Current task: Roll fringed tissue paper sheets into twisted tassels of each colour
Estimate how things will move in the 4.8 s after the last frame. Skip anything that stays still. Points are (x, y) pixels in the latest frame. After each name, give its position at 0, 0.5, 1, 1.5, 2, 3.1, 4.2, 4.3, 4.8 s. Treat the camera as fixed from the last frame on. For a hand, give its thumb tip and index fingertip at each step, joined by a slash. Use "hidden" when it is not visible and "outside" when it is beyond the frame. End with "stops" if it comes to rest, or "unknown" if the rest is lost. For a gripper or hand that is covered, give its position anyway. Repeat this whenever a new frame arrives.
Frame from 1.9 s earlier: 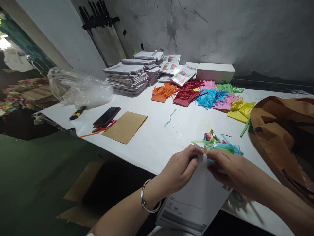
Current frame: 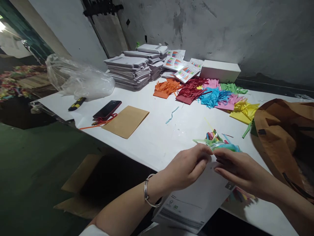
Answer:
left hand: (204, 161)/(212, 158) (209, 160)/(215, 156) (211, 161)/(216, 155) (212, 164)/(216, 153) (215, 162)/(217, 152) (214, 158)/(217, 153) (215, 158)/(216, 149) (215, 158)/(216, 149) (217, 162)/(218, 152)
right hand: (217, 168)/(211, 161) (221, 166)/(216, 162) (222, 166)/(220, 163) (221, 165)/(216, 159) (220, 162)/(220, 161) (218, 158)/(216, 158) (221, 158)/(220, 158) (221, 159)/(221, 158) (217, 161)/(222, 162)

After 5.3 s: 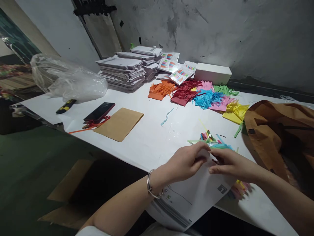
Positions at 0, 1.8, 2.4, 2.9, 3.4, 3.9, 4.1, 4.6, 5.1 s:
white printed packaging envelope: (191, 195) (91, 208) (89, 185) (65, 181) (95, 168) (117, 165) (120, 165) (124, 166) (120, 164)
brown sticker sheet: (119, 124) (119, 124) (119, 124) (114, 133) (134, 148) (145, 152) (147, 153) stops
left hand: (204, 160)/(210, 153) (80, 179)/(92, 176) (89, 161)/(100, 169) (72, 144)/(72, 133) (121, 133)/(128, 142) (138, 138)/(139, 146) (140, 138)/(139, 147) (142, 139)/(143, 147) (140, 136)/(142, 144)
right hand: (208, 168)/(209, 167) (119, 183)/(116, 182) (136, 123)/(139, 121) (137, 122)/(143, 124) (156, 135)/(152, 130) (149, 137)/(139, 136) (151, 138)/(141, 136) (154, 139)/(144, 136) (154, 141)/(147, 141)

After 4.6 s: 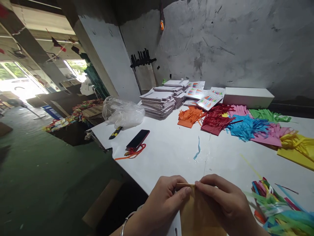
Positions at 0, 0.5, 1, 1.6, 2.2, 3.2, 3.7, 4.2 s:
white printed packaging envelope: (175, 228) (170, 223) (154, 202) outside outside outside outside (203, 177)
brown sticker sheet: (200, 214) (198, 210) (196, 174) stops
left hand: (191, 188)/(190, 198) (188, 183)/(188, 191) (170, 144)/(168, 141) (218, 211)/(211, 201) outside outside (213, 213)/(201, 198) (146, 163)/(142, 159)
right hand: (205, 192)/(195, 187) (206, 195)/(200, 196) (203, 199)/(208, 168) outside outside outside/(253, 228) outside/(291, 222) outside/(236, 212)

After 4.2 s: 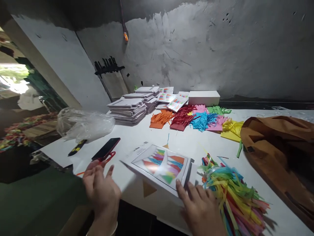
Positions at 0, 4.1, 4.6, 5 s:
white printed packaging envelope: (159, 165) (191, 193) (194, 213) outside
right hand: (188, 204)/(180, 181) (209, 224)/(222, 191) unknown

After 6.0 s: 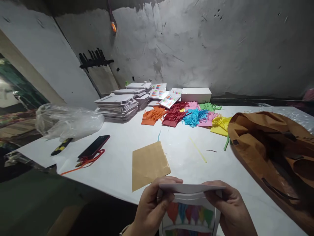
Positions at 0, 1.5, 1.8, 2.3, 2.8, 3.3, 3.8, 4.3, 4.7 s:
white printed packaging envelope: (189, 215) (198, 162) (197, 160) (196, 162) (192, 162) (185, 167) (186, 175) (197, 182) (197, 185)
left hand: (171, 195)/(175, 190) (185, 159)/(191, 153) (184, 152)/(192, 144) (181, 151)/(190, 144) (188, 159)/(189, 141) (191, 166)/(179, 136) (192, 182)/(184, 146) (182, 157)/(178, 150) (179, 153)/(182, 153)
right hand: (207, 193)/(203, 190) (219, 160)/(213, 152) (224, 161)/(214, 147) (216, 161)/(208, 147) unknown

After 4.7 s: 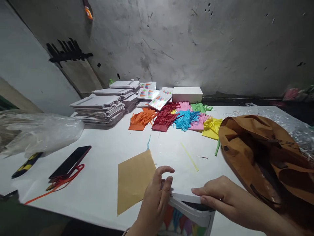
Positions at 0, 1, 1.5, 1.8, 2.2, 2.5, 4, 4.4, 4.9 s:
white printed packaging envelope: (187, 218) (183, 223) outside outside (98, 219) (97, 217) (101, 216) (102, 216) (95, 213)
brown sticker sheet: (136, 180) (136, 180) (136, 180) (136, 180) (138, 185) (132, 183) (133, 184) (134, 184) (121, 172)
left hand: (168, 176)/(172, 172) (176, 195)/(184, 190) (128, 202)/(131, 206) (91, 208)/(93, 225) (110, 176)/(115, 168) (116, 174)/(120, 174) (121, 173)/(121, 180) (121, 173)/(120, 179) (101, 176)/(108, 171)
right hand: (199, 199)/(194, 209) (199, 204)/(186, 192) (154, 212)/(141, 206) (121, 210)/(120, 209) (141, 162)/(135, 161) (139, 163)/(134, 164) (136, 162)/(128, 163) (135, 165)/(130, 169) (127, 185)/(134, 160)

